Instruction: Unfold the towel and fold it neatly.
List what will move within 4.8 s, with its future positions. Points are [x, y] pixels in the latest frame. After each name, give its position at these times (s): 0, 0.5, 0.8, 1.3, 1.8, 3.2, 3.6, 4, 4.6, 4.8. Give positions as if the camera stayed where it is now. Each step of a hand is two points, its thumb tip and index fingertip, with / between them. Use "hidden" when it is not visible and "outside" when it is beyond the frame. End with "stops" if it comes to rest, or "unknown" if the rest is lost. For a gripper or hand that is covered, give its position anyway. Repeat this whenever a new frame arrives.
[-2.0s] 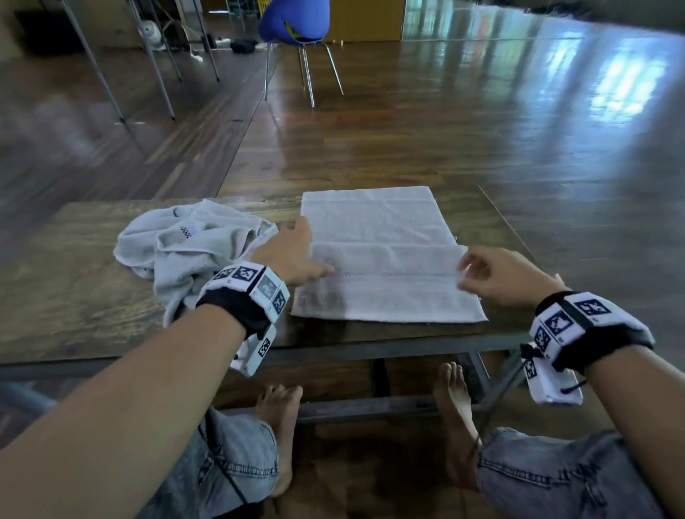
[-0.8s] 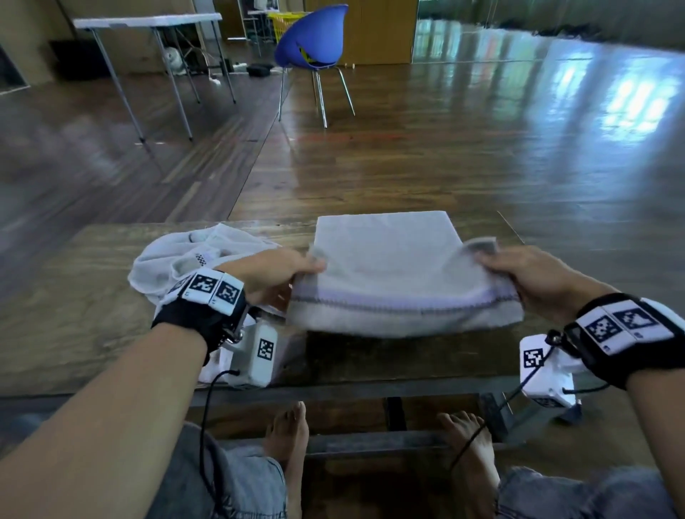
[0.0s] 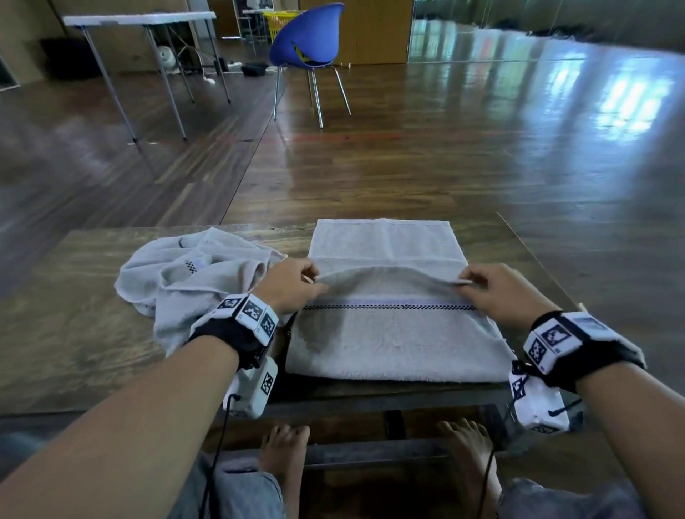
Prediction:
light grey towel with checkered stripe: [393, 307] [393, 331] [385, 325] [394, 340] [395, 344] [395, 332] [397, 334] [394, 338] stops
left hand: [326, 286]/[317, 286] [306, 284]/[302, 283] [301, 266]/[299, 274] [305, 279]/[291, 278] [310, 274]/[307, 280] [408, 232]/[398, 235] [407, 230]/[400, 230] [403, 229]/[397, 231] stops
right hand: [458, 285]/[457, 293] [461, 261]/[479, 280] [456, 252]/[447, 256] [465, 277]/[468, 288] [438, 265]/[439, 271] [418, 229]/[419, 212] [415, 230]/[415, 226] [403, 228]/[404, 227] [402, 232]/[401, 234] [408, 233]/[403, 234]

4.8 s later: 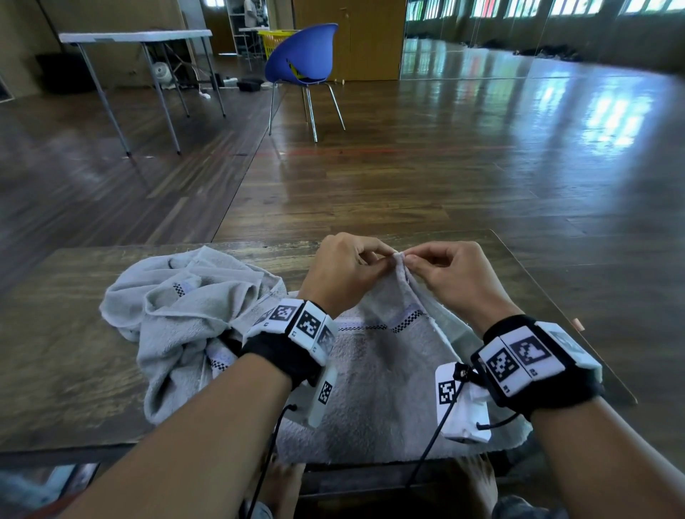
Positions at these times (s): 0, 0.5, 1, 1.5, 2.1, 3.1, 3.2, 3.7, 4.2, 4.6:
light grey towel with checkered stripe: [392, 369] [389, 367] [395, 356] [395, 358] [393, 353] [402, 341] [402, 339] [392, 326] [393, 331] [398, 223]
left hand: [396, 256]/[397, 254] [398, 260]/[387, 263] [385, 280]/[360, 288] [306, 292]/[305, 285] [310, 259]/[296, 273] [300, 352]/[297, 346] [310, 332]/[302, 335] [313, 300]/[303, 303] [311, 308]/[303, 310] [308, 231]/[302, 214]
right hand: [404, 258]/[399, 259] [399, 255]/[400, 257] [436, 237]/[435, 240] [481, 239]/[477, 240] [475, 244]/[471, 250] [488, 315]/[487, 326] [487, 307]/[488, 317] [466, 279]/[467, 284] [461, 294]/[462, 295] [496, 227]/[498, 213]

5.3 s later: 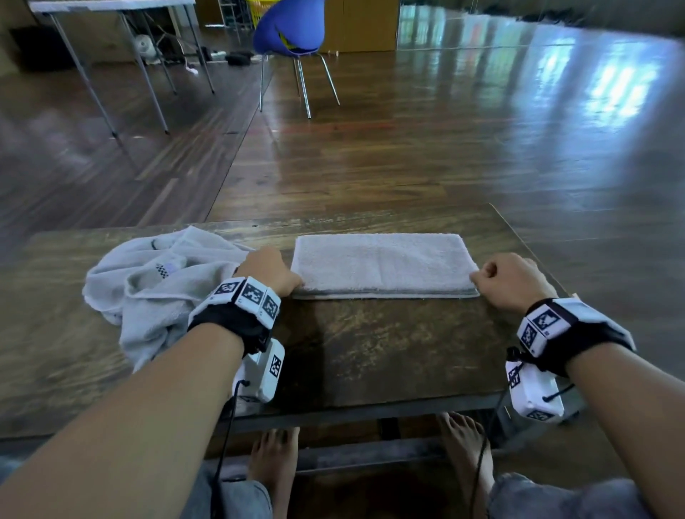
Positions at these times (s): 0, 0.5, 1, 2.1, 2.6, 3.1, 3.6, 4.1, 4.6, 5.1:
light grey towel with checkered stripe: [383, 265] [383, 269] [378, 308] [372, 316] [373, 298] [378, 286] [367, 335] [364, 327] [361, 332] [373, 314]
left hand: [299, 283]/[278, 283] [320, 277]/[317, 268] [375, 307]/[364, 284] [356, 340]/[324, 287] [307, 342]/[334, 306] [351, 284]/[338, 287] [332, 294]/[314, 302] [330, 283]/[316, 288] [350, 277]/[341, 278] [366, 304]/[350, 276]
right hand: [475, 275]/[486, 289] [452, 272]/[450, 265] [377, 304]/[378, 280] [380, 336]/[375, 300] [442, 327]/[407, 290] [444, 353]/[399, 286] [394, 309]/[392, 311] [386, 298]/[405, 300] [382, 297]/[391, 291] [421, 299]/[438, 302]

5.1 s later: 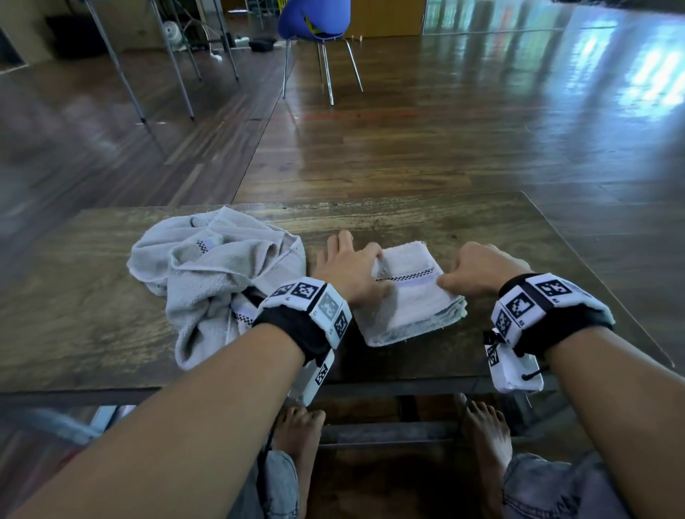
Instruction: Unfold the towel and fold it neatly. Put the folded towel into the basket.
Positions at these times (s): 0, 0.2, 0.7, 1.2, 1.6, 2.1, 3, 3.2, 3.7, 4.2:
light grey towel with checkered stripe: [405, 293] [408, 293] [401, 295] [410, 245] [134, 152] outside outside outside outside hidden
left hand: [396, 284]/[380, 257] [409, 293]/[390, 258] [396, 285]/[352, 254] [409, 230]/[394, 231] [116, 140]/[126, 127] outside outside outside outside [221, 324]/[218, 343]
right hand: [450, 281]/[469, 284] [428, 253]/[433, 251] [406, 291]/[417, 257] [427, 223]/[457, 214] [261, 115]/[288, 66] outside outside outside outside/[4, 498] [252, 269]/[263, 276]

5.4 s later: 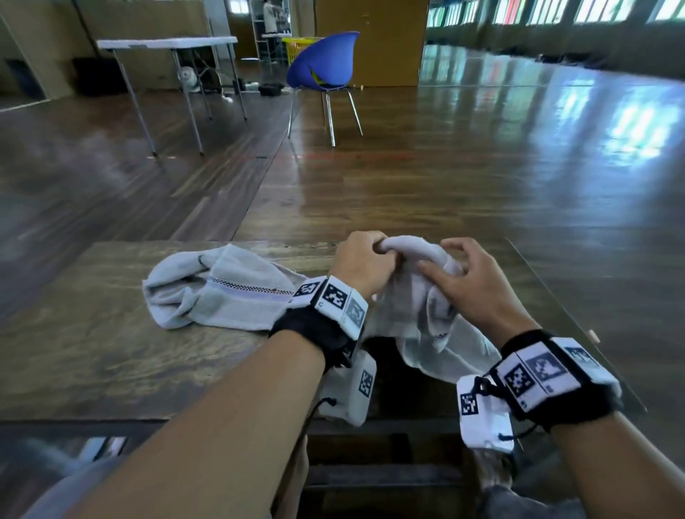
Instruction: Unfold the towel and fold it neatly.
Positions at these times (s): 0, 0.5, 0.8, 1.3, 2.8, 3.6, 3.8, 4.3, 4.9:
light grey towel with checkered stripe: [426, 305] [400, 315] [411, 303] [411, 308] [402, 292] [404, 341] [402, 351] [374, 343] [379, 185]
left hand: [392, 254]/[394, 260] [348, 253]/[345, 252] [401, 318]/[398, 283] [388, 242]/[386, 262] [316, 228]/[322, 241] [358, 312]/[342, 319] [362, 337]/[360, 344] [357, 332]/[341, 338] [300, 197]/[305, 190]
right hand: [418, 263]/[435, 245] [427, 266]/[427, 260] [423, 262]/[419, 243] [438, 282]/[431, 222] [483, 241]/[468, 244] [443, 309]/[444, 319] [433, 333]/[440, 342] [391, 321]/[406, 332] [443, 170]/[444, 174]

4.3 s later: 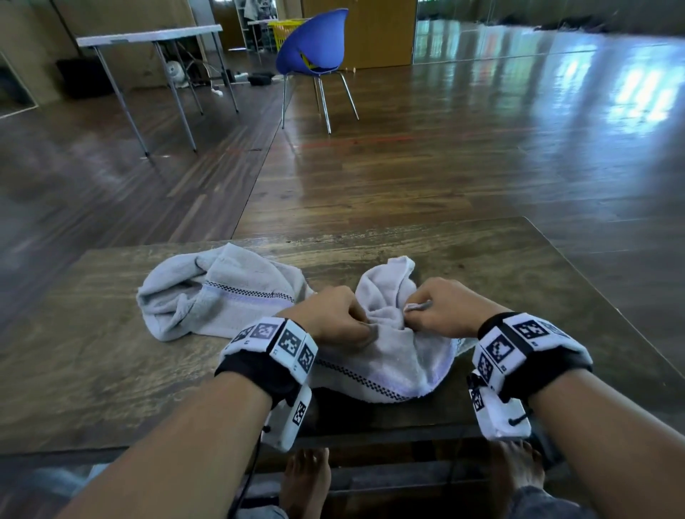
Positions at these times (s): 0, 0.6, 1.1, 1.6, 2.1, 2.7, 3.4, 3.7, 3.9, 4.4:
light grey towel with checkered stripe: [392, 340] [384, 167] [384, 186] [403, 231] [420, 307] [412, 304] [413, 316] [415, 345] [413, 328] [427, 366]
left hand: [374, 332]/[357, 339] [300, 186]/[305, 178] [309, 174]/[318, 166] [318, 237]/[318, 243] [338, 316]/[333, 331] [329, 284]/[323, 297] [329, 315]/[327, 324] [318, 333]/[312, 341] [318, 281]/[316, 294] [329, 331]/[317, 342]
right hand: [410, 317]/[428, 329] [458, 145]/[459, 149] [478, 149]/[465, 144] [497, 213]/[494, 209] [527, 316]/[530, 334] [495, 283]/[506, 299] [496, 310]/[514, 327] [510, 312]/[517, 329] [506, 274]/[508, 294] [508, 308]/[534, 318]

